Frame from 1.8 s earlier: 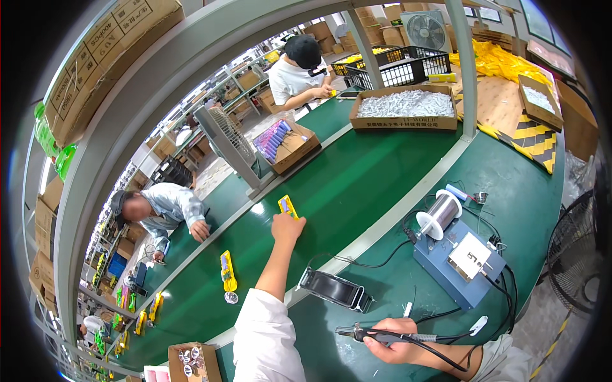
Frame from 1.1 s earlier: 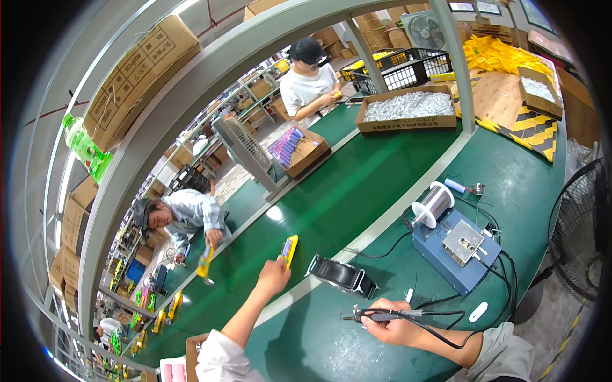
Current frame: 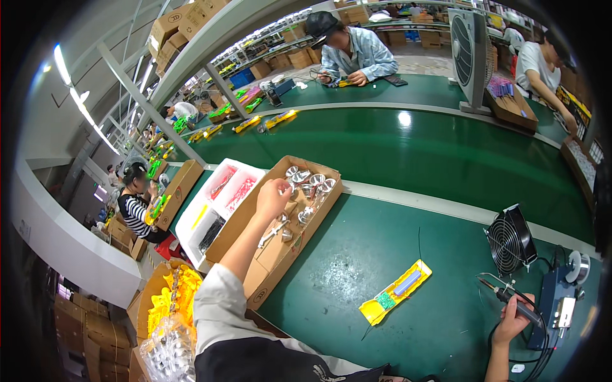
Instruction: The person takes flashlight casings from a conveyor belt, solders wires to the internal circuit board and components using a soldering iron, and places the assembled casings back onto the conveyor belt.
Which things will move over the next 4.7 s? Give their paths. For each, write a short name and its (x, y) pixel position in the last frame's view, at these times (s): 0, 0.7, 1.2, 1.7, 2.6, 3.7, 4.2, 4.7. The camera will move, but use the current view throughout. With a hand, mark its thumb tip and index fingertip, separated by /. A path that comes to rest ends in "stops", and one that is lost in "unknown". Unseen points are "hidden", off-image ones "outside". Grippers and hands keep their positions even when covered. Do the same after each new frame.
soldering iron: (514, 302) (512, 306) (509, 302) (512, 299) (481, 276) (437, 282) stops
silver reflector cup with wires: hidden hidden (334, 305) (351, 319) (360, 324) (362, 325) (361, 325) hidden
left hand: (290, 189)/(286, 188) (281, 183)/(281, 183) (347, 303)/(345, 304) (368, 311)/(367, 309) (374, 316)/(371, 314) stops
right hand: (515, 298)/(515, 298) (510, 300)/(512, 298) (512, 298)/(514, 297) (515, 292)/(518, 295) (491, 266)/(496, 265) (433, 277)/(445, 278) (435, 280)/(443, 280) (436, 283)/(444, 281)

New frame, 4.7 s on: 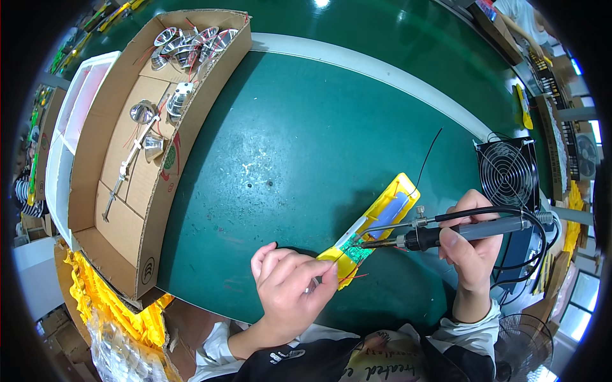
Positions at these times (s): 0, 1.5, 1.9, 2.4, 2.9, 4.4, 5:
soldering iron: (445, 235) (462, 241) (446, 242) (444, 242) (442, 246) (439, 250) (439, 252)
right hand: (446, 234)/(455, 230) (461, 238)/(470, 233) (444, 242)/(454, 235) (442, 243)/(451, 237) (444, 247)/(451, 241) (438, 251)/(447, 245) (439, 253)/(445, 246)

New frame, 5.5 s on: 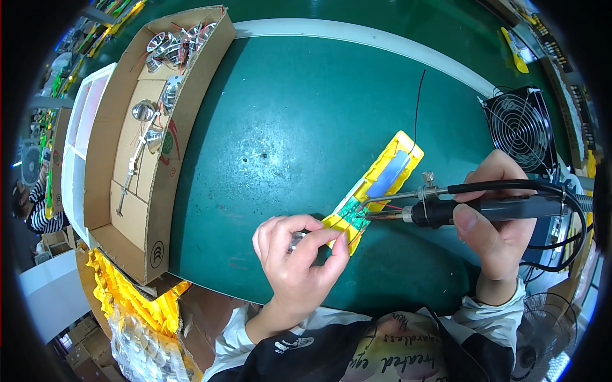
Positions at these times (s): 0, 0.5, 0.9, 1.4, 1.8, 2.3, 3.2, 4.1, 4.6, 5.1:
soldering iron: (454, 211) (486, 212) (522, 218) (514, 226) (507, 240) (511, 233) (504, 209) (509, 217) stops
yellow flashlight casing: (374, 192) (374, 192) (374, 192) (372, 187) (362, 152) outside outside stops
yellow flashlight casing: (514, 50) (514, 50) (514, 50) (514, 50) (514, 50) (514, 50) (501, 41) (422, 69) (381, 167) (385, 166)
silver reflector cup with wires: (297, 241) hidden hidden hidden (309, 228) (309, 19) outside stops
left hand: (333, 238)/(332, 237) (334, 232)/(334, 227) (331, 233)/(329, 230) (363, 220)/(349, 200) (369, 167)/(350, 130) outside (493, 54)/(491, 50) (366, 98)/(382, 92) (330, 208)/(343, 192) (365, 205)/(364, 194)
right hand: (458, 216)/(465, 202) (495, 214)/(501, 196) (519, 218)/(528, 217) (515, 226)/(519, 224) (502, 241)/(506, 237) (505, 230)/(508, 229) (519, 223)/(516, 223) (507, 215)/(506, 213) (507, 210)/(506, 211) (505, 208)/(506, 208)

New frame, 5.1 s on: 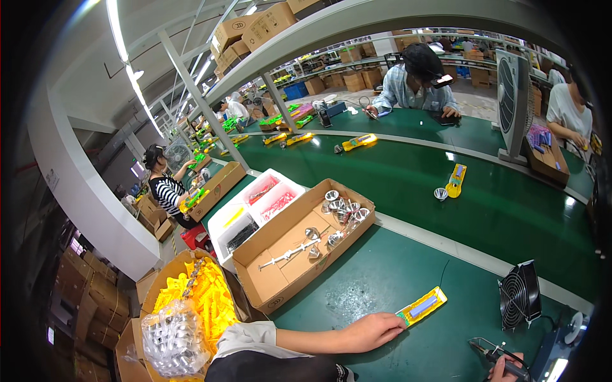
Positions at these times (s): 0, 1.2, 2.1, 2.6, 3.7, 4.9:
soldering iron: (505, 365) (510, 363) (508, 365) (508, 366) (501, 354) (407, 378)
silver reflector cup with wires: (313, 233) (313, 233) (314, 249) (345, 313) (359, 342) (362, 348)
left hand: (400, 332)/(402, 328) (379, 326)/(379, 312) (318, 238)/(317, 239) (356, 308)/(356, 302) (373, 334)/(371, 332) (376, 338)/(374, 336)
right hand: (501, 356)/(503, 356) (506, 357)/(507, 357) (504, 356)/(504, 356) (508, 361)/(510, 361) (507, 349)/(507, 351) (396, 381)/outside

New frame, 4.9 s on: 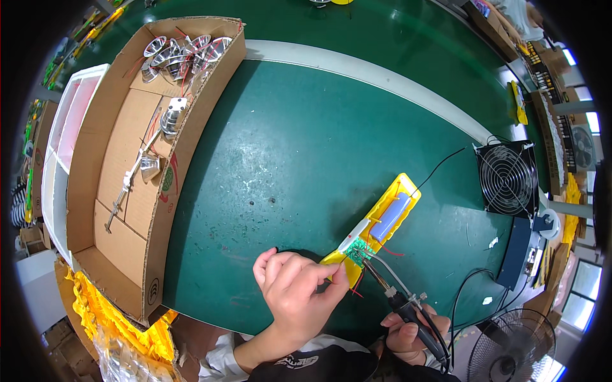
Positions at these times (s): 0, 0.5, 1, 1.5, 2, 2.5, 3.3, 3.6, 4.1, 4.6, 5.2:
soldering iron: (406, 311) (404, 312) (402, 313) (401, 315) (400, 314) (397, 313) (398, 313) (399, 314) (398, 321) (415, 321) (435, 305)
right hand: (401, 329)/(419, 314) (395, 328)/(416, 315) (398, 328)/(407, 324) (391, 327)/(395, 323) (389, 331)/(412, 320) (384, 326)/(392, 323) (385, 331)/(413, 318) (385, 330)/(410, 318) (383, 335)/(407, 325) (410, 334)/(431, 324) (439, 312)/(444, 307)

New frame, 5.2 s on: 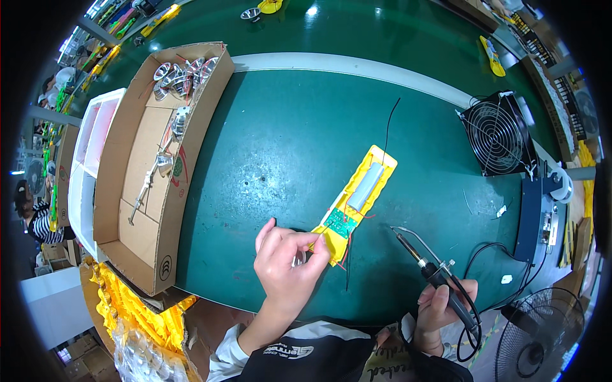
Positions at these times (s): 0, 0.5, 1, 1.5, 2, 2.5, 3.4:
soldering iron: (440, 280) (451, 268) (449, 269) (443, 278) (423, 281) (419, 279) (417, 280)
left hand: (317, 238)/(313, 239) (321, 268)/(328, 261) (328, 257)/(328, 250) stops
right hand: (443, 286)/(452, 283) (465, 266)/(462, 268) (465, 266)/(463, 265) (455, 279)/(458, 275) (431, 292)/(441, 280) (430, 285)/(436, 277) (430, 284)/(435, 276)

